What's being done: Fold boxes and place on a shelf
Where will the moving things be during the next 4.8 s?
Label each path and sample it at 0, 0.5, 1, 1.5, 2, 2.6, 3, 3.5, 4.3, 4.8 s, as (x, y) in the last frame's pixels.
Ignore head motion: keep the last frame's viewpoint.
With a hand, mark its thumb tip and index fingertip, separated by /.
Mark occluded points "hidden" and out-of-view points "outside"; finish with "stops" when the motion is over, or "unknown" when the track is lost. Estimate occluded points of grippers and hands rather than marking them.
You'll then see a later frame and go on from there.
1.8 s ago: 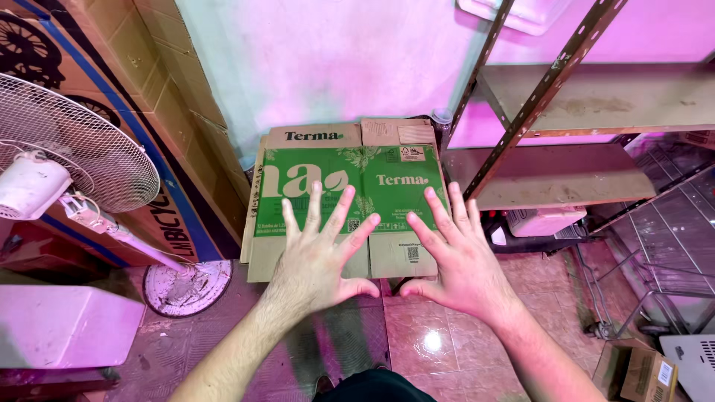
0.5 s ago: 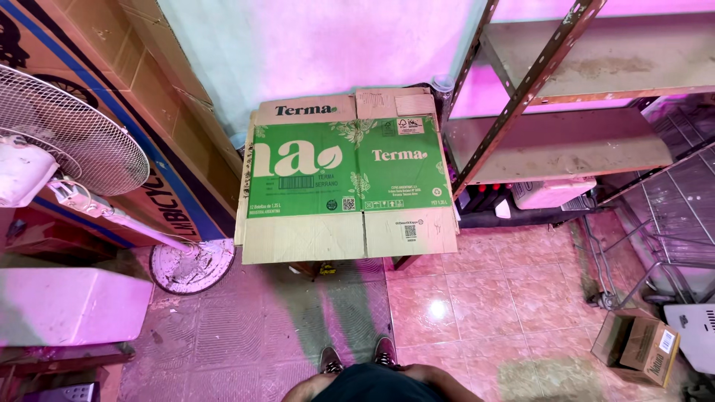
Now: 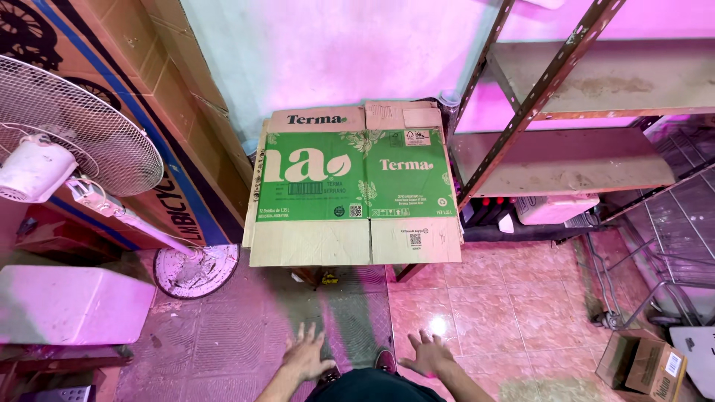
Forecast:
left hand: (338, 362)/(325, 330) (358, 282)/(385, 208) (357, 286)/(379, 170) (260, 227)/(323, 147) (265, 226)/(329, 155) (361, 226)/(362, 218) (352, 247)/(340, 222) (332, 279)/(344, 241) (336, 214)/(341, 187) (338, 222)/(346, 205)
right hand: (395, 358)/(408, 333) (433, 268)/(423, 199) (480, 281)/(473, 160) (589, 239)/(500, 154) (573, 243)/(494, 157) (403, 253)/(406, 220) (392, 271)/(387, 229) (395, 273)/(386, 244) (400, 215)/(397, 197) (399, 220)/(396, 203)

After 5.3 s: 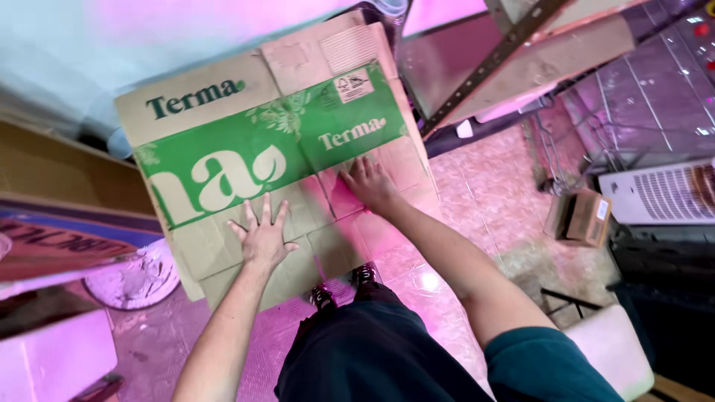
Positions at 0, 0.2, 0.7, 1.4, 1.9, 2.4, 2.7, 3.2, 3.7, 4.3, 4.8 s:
green and brown Terma cardboard box: (279, 159) (286, 155) (285, 160) (286, 159) (287, 157) (282, 159) (278, 159) (255, 178) (254, 162) (277, 149) (282, 170)
left hand: (297, 248)/(285, 203) (292, 244)/(280, 205) (282, 248)/(272, 201) (281, 251)/(268, 202) (284, 247)/(273, 197) (280, 251)/(266, 200) (248, 239)/(235, 202) (189, 157)/(163, 150) (163, 53)/(128, 62) (255, 84)/(238, 38) (254, 263)/(215, 216)
right hand: (354, 182)/(338, 169) (356, 187)/(335, 171) (365, 200)/(338, 168) (373, 209)/(342, 167) (353, 181)/(332, 169) (374, 213)/(335, 170) (362, 200)/(339, 156) (359, 217)/(343, 156) (366, 189)/(373, 186) (315, 232)/(328, 212) (309, 76)/(303, 8)

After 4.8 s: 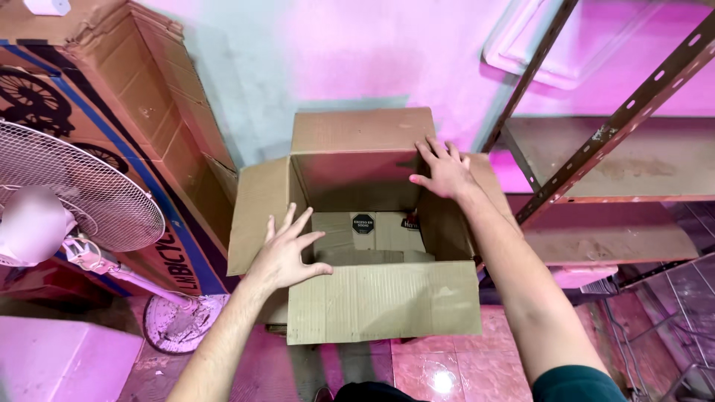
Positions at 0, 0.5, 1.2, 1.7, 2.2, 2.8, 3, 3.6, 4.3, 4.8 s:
green and brown Terma cardboard box: (374, 223) (380, 223) (382, 225) (376, 220) (374, 212) (382, 217) (384, 213) (396, 221) (387, 229) (386, 231)
left hand: (334, 273)/(322, 236) (310, 259)/(315, 230) (318, 265)/(297, 228) (314, 248)/(276, 236) (304, 260)/(277, 228) (333, 269)/(348, 249) (342, 249)/(344, 225) (528, 235)/(528, 223) (497, 223)/(499, 221) (419, 217)/(442, 233)
right hand: (410, 177)/(418, 145) (424, 149)/(427, 143) (437, 137)/(434, 143) (426, 135)/(441, 135) (432, 135)/(438, 136) (446, 115)/(452, 105) (434, 157)/(444, 136) (381, 265)/(414, 228) (404, 244)/(420, 250) (415, 252)/(428, 261)

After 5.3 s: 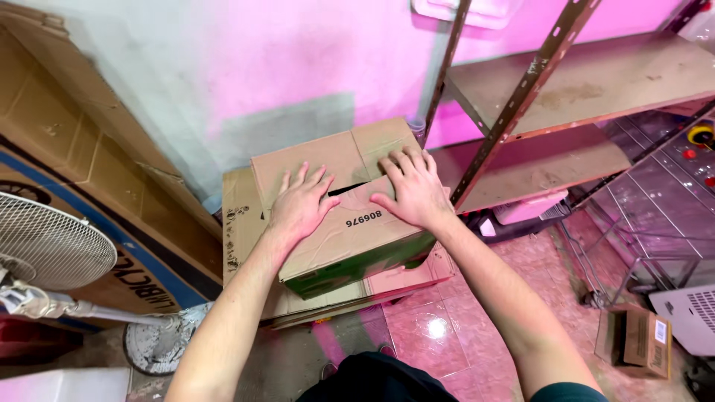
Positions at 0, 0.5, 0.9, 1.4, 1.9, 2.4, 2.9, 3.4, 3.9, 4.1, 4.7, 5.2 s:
green and brown Terma cardboard box: (346, 203) (350, 206) (349, 205) (345, 207) (327, 193) (311, 194) (299, 191) (298, 190) (297, 192) (296, 189) (302, 192) (314, 187)
left hand: (338, 197)/(334, 177) (311, 197)/(300, 179) (311, 195)/(292, 177) (402, 225)/(396, 201) (385, 246)/(388, 243) (377, 266)/(377, 262) (355, 263)/(359, 264) (358, 271)/(361, 275) (353, 267)/(359, 271) (353, 266)/(357, 270) (366, 231)/(365, 224) (246, 205)/(220, 199)
right hand: (370, 194)/(382, 162) (405, 193)/(402, 158) (420, 194)/(416, 190) (435, 204)/(428, 203) (405, 250)/(406, 237) (397, 268)/(390, 250) (395, 259)/(404, 247) (387, 260)/(405, 247) (391, 246)/(396, 242) (387, 244)/(374, 243) (368, 212)/(391, 172) (398, 169)/(396, 159)

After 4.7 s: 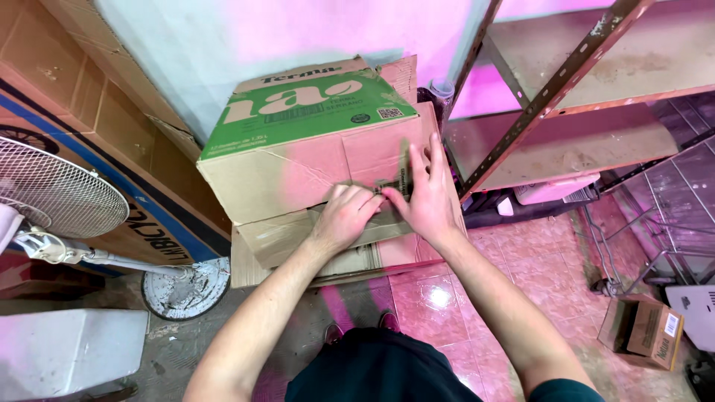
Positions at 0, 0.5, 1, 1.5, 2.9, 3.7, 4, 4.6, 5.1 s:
green and brown Terma cardboard box: (315, 159) (328, 154) (338, 137) (355, 130) (359, 140) (351, 136) (346, 138) (353, 164) (349, 149)
left hand: (381, 205)/(381, 198) (255, 168)/(228, 160) (277, 192)/(246, 162) (284, 162)/(234, 141) (350, 178)/(319, 139) (230, 173)/(208, 164) (229, 180)/(150, 171) (271, 222)/(285, 210) (291, 210)/(289, 217)
right hand: (385, 185)/(415, 142) (421, 139)/(420, 128) (420, 186)/(433, 144) (453, 141)/(474, 125) (414, 99)/(414, 73) (407, 121)/(422, 83) (440, 90)/(430, 78) (516, 160)/(505, 168) (398, 107)/(391, 139)

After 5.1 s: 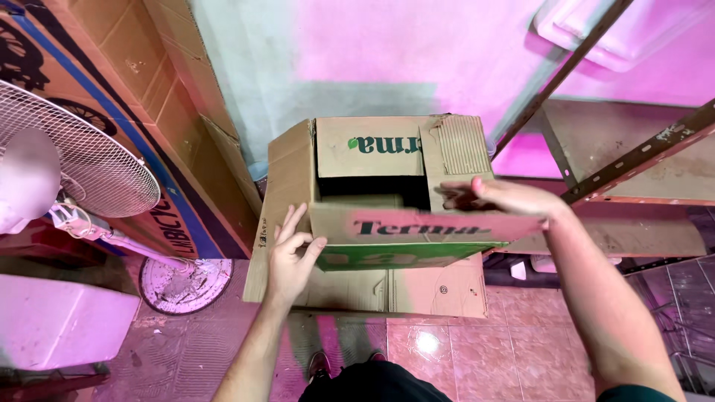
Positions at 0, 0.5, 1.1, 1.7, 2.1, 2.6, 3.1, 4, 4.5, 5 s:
green and brown Terma cardboard box: (397, 195) (388, 186) (401, 184) (395, 183) (399, 181) (400, 183) (460, 224) (702, 364) outside outside
left hand: (324, 241)/(319, 247) (287, 227)/(246, 218) (306, 214)/(294, 171) (354, 234)/(354, 208) (346, 228)/(327, 193) (327, 238)/(321, 228) (358, 236)/(355, 229) (616, 334)/(611, 305) (643, 287)/(644, 270) outside/(714, 231)
right hand: (463, 173)/(438, 194) (368, 182)/(364, 134) (367, 111)/(360, 101) (346, 113)/(347, 112) (417, 173)/(426, 148) (481, 231)/(479, 220) (570, 297)/(565, 297) outside outside outside

